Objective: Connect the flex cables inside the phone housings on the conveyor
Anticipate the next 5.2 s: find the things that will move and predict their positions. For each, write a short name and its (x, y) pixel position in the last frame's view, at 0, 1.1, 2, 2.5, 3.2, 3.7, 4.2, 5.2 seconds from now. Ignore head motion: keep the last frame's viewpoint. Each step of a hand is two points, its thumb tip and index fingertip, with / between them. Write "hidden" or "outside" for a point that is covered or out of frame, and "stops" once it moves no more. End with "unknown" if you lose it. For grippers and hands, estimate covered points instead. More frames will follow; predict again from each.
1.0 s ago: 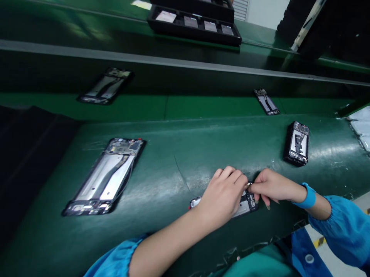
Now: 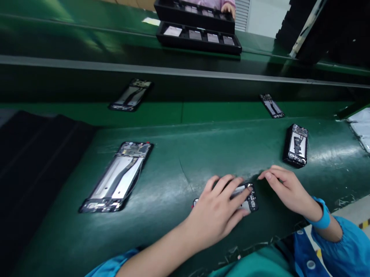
thin metal tweezers: hidden (262, 183) (262, 180) (261, 183) (255, 175) stops
left hand: (246, 207)/(250, 190) (246, 218)/(249, 188) (246, 217)/(248, 188) (246, 216)/(248, 188) (246, 215)/(246, 193) (206, 194)/(208, 198) (212, 195)/(212, 199) (216, 193)/(216, 196)
right hand: (263, 176)/(257, 183) (251, 180)/(259, 189) (251, 178)/(259, 189) (251, 180)/(259, 190) (249, 187)/(255, 199) (251, 188)/(257, 200) (251, 188)/(256, 200) (250, 187)/(254, 198)

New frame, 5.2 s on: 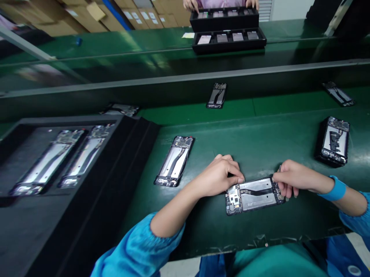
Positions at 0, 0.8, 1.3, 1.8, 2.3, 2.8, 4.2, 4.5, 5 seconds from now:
open phone housing with black flex cable: (254, 195) (268, 195) (287, 199) (285, 206) (267, 121) (288, 89) stops
open phone housing with black flex cable: (217, 95) (217, 95) (217, 95) (217, 95) (234, 93) (236, 95) (255, 184) stops
left hand: (244, 181)/(244, 184) (262, 177)/(261, 177) (268, 180)/(270, 180) (267, 181)/(271, 180) (234, 109)/(228, 109) (236, 99)/(232, 108) (269, 176)/(265, 178) (271, 176)/(267, 178) (270, 178)/(267, 181)
right hand: (275, 181)/(280, 192) (274, 179)/(277, 191) (272, 178)/(275, 187) (272, 177)/(279, 188) (276, 122)/(275, 130) (269, 116)/(265, 114) (278, 182)/(282, 191) stops

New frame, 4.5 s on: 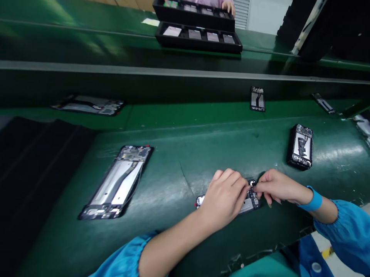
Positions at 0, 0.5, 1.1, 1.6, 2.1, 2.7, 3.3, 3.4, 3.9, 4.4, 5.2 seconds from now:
open phone housing with black flex cable: (228, 199) (226, 198) (228, 198) (228, 199) (229, 200) (230, 199) (230, 198) (230, 198) (231, 199) (228, 202) (227, 208)
left hand: (247, 187)/(244, 189) (247, 189)/(244, 192) (246, 187)/(244, 192) (245, 182)/(244, 186) (245, 183)/(246, 180) (248, 220)/(251, 188) (248, 221)/(251, 188) (247, 220)/(251, 188) (247, 217)/(248, 189) (247, 217)/(248, 192) (213, 193)/(213, 199)
right hand: (254, 190)/(256, 200) (253, 190)/(258, 200) (254, 187)/(257, 198) (253, 188)/(257, 198) (254, 181)/(259, 194) (263, 185)/(260, 187) (253, 179)/(262, 191) (253, 179)/(262, 191) (248, 172)/(259, 187) (251, 186)/(260, 198) (252, 187)/(257, 200)

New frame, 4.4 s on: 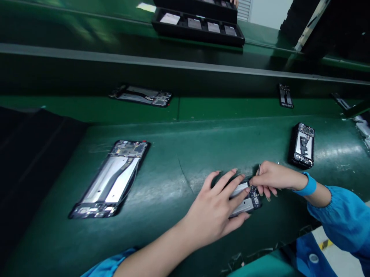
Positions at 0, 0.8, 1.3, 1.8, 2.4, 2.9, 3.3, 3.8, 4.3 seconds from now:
open phone housing with black flex cable: (231, 202) (229, 209) (232, 210) (240, 213) (269, 221) (267, 230) (252, 217) (245, 100) (266, 88)
open phone housing with black flex cable: (141, 95) (141, 95) (141, 95) (141, 95) (141, 95) (141, 95) (141, 95) (188, 98) (213, 119)
thin metal tweezers: (258, 169) (256, 172) (256, 171) (255, 170) (265, 177) hidden hidden hidden hidden
left hand: (248, 215)/(249, 191) (214, 191)/(214, 197) (223, 188)/(224, 192) (243, 179)/(244, 182) (248, 183)/(248, 185) (247, 184)/(249, 185) (241, 176)/(244, 178) (176, 92)/(159, 95) (205, 128)/(195, 119)
right hand: (252, 185)/(261, 196) (253, 185)/(258, 198) (252, 185)/(256, 196) (249, 184)/(252, 195) (257, 177)/(254, 189) (255, 179)/(256, 188) (248, 172)/(251, 180) (251, 111)/(245, 113) (219, 127)/(219, 139)

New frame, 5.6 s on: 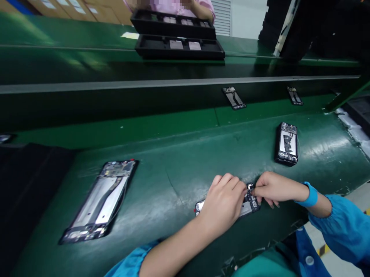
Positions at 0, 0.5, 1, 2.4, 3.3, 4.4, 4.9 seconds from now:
thin metal tweezers: hidden hidden hidden (267, 198) (266, 204) (260, 182) (257, 173)
left hand: (245, 189)/(242, 194) (245, 191)/(244, 196) (242, 190)/(244, 197) (245, 187)/(245, 189) (243, 184)/(241, 188) (246, 218)/(248, 189) (244, 215)/(245, 191)
right hand: (255, 194)/(260, 206) (250, 192)/(258, 206) (252, 190)/(257, 203) (253, 190)/(260, 201) (251, 191)/(257, 204) (250, 180)/(259, 191) (248, 169)/(258, 187)

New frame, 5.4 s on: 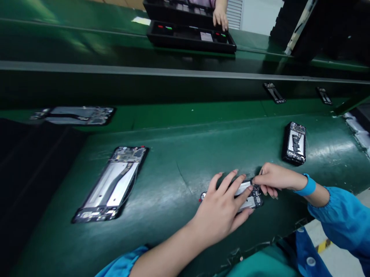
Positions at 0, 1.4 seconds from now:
left hand: (252, 210)/(252, 190) (223, 187)/(221, 190)

